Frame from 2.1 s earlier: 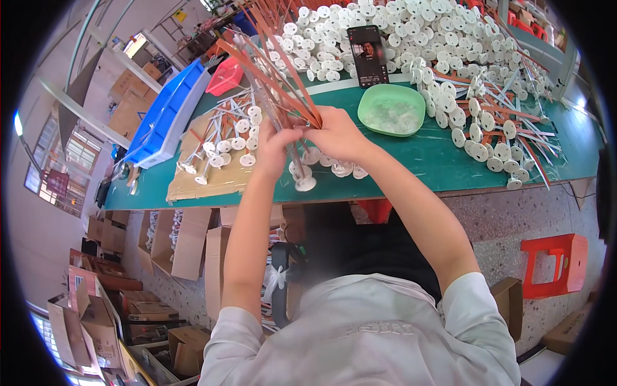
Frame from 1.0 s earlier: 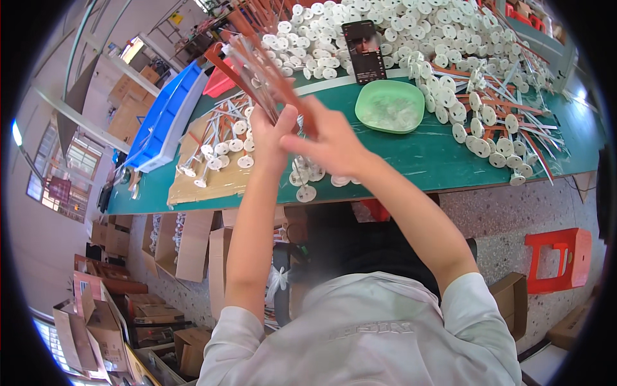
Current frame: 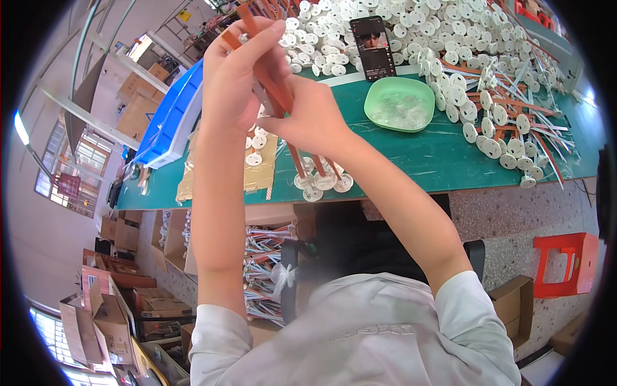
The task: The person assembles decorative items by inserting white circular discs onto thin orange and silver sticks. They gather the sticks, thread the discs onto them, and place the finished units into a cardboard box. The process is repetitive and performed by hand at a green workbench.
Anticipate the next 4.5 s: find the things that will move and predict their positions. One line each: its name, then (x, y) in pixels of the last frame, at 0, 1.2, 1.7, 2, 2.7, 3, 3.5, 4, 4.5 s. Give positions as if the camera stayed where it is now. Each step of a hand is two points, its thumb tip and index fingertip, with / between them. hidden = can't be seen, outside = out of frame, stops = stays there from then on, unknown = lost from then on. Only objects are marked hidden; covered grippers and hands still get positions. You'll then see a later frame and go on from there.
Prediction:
bundle of orange and silver sticks with white discs: (284, 104) (261, 128) (271, 233) (283, 263) (435, 263) (433, 253) (437, 251) (420, 247) (297, 215)
left hand: (273, 28)/(269, 29) (217, 50)/(222, 53) (134, 317)/(204, 218) (281, 348)/(310, 255) (422, 292)/(425, 282) (424, 293)/(431, 272) (426, 265)/(432, 268) (413, 257)/(424, 274) (292, 215)/(319, 226)
right hand: (268, 123)/(274, 96) (240, 154)/(243, 124) (285, 299)/(240, 255) (269, 290)/(268, 263) (439, 256)/(432, 274) (434, 242)/(433, 255) (429, 236)/(431, 248) (398, 242)/(401, 251) (302, 214)/(306, 196)

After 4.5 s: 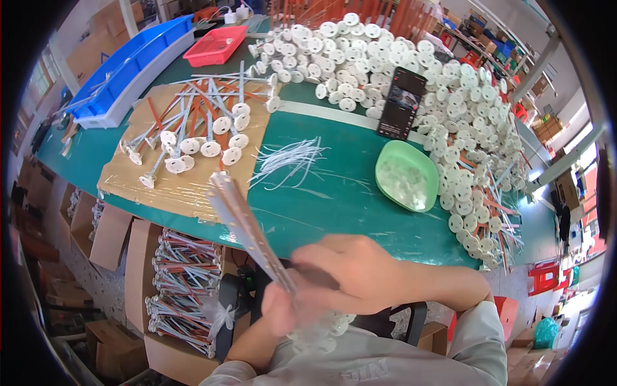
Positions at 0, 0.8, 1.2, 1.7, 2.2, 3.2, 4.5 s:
bundle of orange and silver sticks with white discs: (287, 285) (275, 265) (287, 266) (332, 284) (370, 302) (371, 306) (366, 301)
white twist tie: hidden hidden (345, 144) (369, 258) (363, 296) (367, 313) (366, 304)
left hand: (279, 281)/(306, 295) (274, 279)/(295, 285) (283, 278)/(304, 284) (331, 301)/(355, 271) (375, 309)/(379, 275) (373, 315)/(378, 302) (369, 320)/(375, 300)
right hand: (304, 292)/(308, 267) (307, 186)/(311, 183) (337, 151)/(334, 149) (372, 262)/(373, 257) (382, 295)/(382, 290) (383, 325)/(381, 320) (375, 302)/(374, 301)

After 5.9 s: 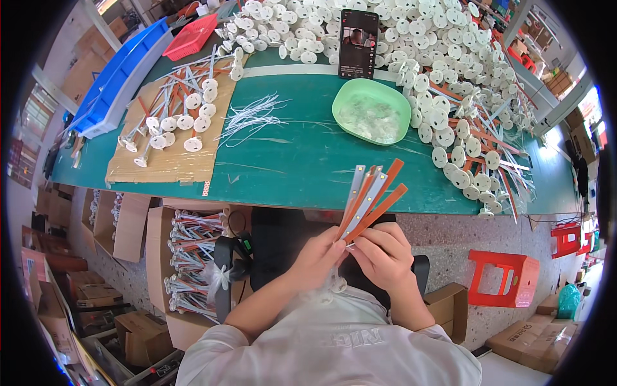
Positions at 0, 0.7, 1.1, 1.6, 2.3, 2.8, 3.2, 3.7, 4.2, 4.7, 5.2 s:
bundle of orange and silver sticks with white discs: (347, 236) (352, 237) (353, 255) (337, 238) (333, 260) (328, 243) (329, 245) (330, 236) (335, 251) (201, 237) (119, 275)
white twist tie: (347, 244) (349, 244) (345, 247) (338, 251) (332, 251) (328, 250) (329, 247) (330, 242) (335, 256) hidden hidden
left hand: (343, 241)/(356, 232) (350, 248)/(353, 236) (346, 255)/(351, 237) (329, 243)/(341, 237) (327, 269)/(334, 252) (324, 252)/(326, 243) (325, 253)/(327, 240) (325, 246)/(327, 235) (329, 259)/(337, 247) (215, 225)/(233, 224) (122, 264)/(117, 255)
right hand: (357, 248)/(357, 237) (357, 248)/(354, 243) (366, 244)/(357, 248) (347, 251)/(348, 242) (349, 261)/(337, 260) (335, 253)/(339, 245) (335, 255)/(333, 249) (331, 251)/(335, 245) (344, 258)/(334, 261) (252, 251)/(275, 243) (271, 191)/(262, 181)

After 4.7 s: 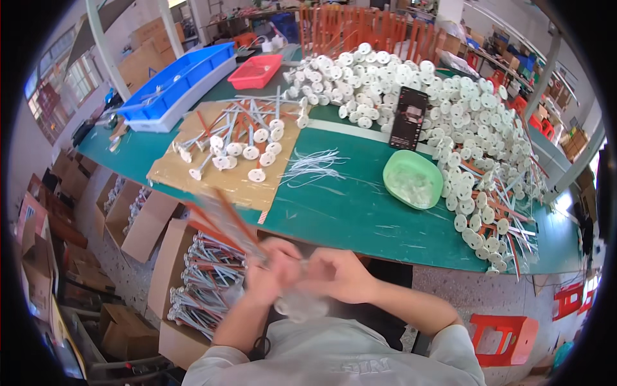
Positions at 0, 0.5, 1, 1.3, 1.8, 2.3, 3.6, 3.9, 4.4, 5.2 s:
bundle of orange and silver sticks with white discs: (264, 259) (139, 267) (190, 265) (217, 261) (225, 266) (220, 262) stops
left hand: (279, 251)/(290, 254) (144, 260)/(141, 249) (193, 256)/(195, 260) (221, 255)/(224, 259) (231, 262)/(235, 265) (224, 275)/(211, 278) (239, 267)/(231, 266) (247, 265)/(242, 268) (230, 277)/(218, 277) (227, 290)/(212, 279)
right hand: (303, 280)/(322, 277) (324, 234)/(317, 224) (336, 243)/(337, 221) (340, 239)/(336, 217) (321, 241)/(335, 230) (319, 242)/(329, 228) (319, 243)/(329, 224) (318, 245)/(324, 226) (328, 249)/(326, 232) (313, 246)/(320, 228)

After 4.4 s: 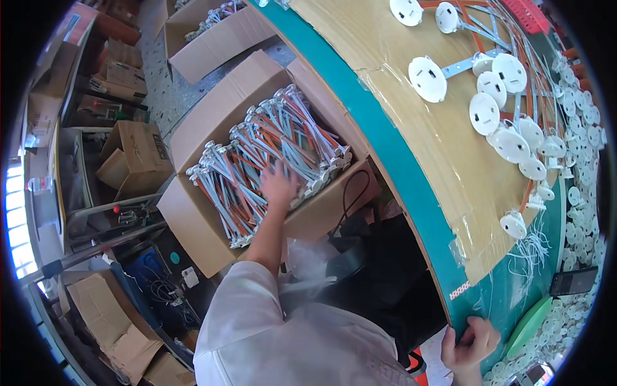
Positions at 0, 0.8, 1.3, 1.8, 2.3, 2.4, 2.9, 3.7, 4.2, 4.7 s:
small bunch of orange and silver sticks with white discs: hidden hidden hidden (477, 24) (477, 24) (477, 24) (477, 24) (488, 13) outside outside
left hand: (293, 171)/(278, 160) (277, 178)/(268, 154) (284, 176)/(271, 164) (282, 185)/(277, 175) (321, 101)/(317, 97) (402, 104)/(392, 93) (534, 97)/(506, 54) (501, 50)/(496, 42) (514, 12)/(509, 12) outside
right hand: (452, 329)/(470, 320) (451, 330)/(473, 321) (447, 327)/(464, 323) (442, 330)/(451, 329) unknown

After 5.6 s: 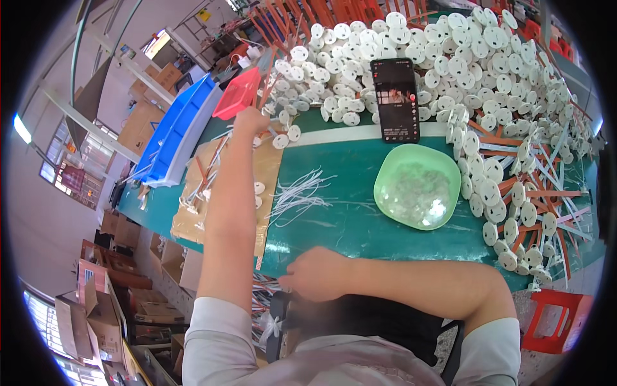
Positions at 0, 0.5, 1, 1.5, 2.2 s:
small bunch of orange and silver sticks with white discs: (260, 116) (245, 124) (225, 145) (200, 164) (243, 174)
left hand: (269, 124)/(256, 125) (258, 128)/(245, 126) (234, 150)/(226, 146) (202, 162)/(202, 173) (301, 198)/(294, 184)
right hand: (299, 289)/(294, 284) (302, 286)/(297, 281) (305, 282)/(299, 277) (230, 229)/(253, 185) (225, 191)/(237, 185)

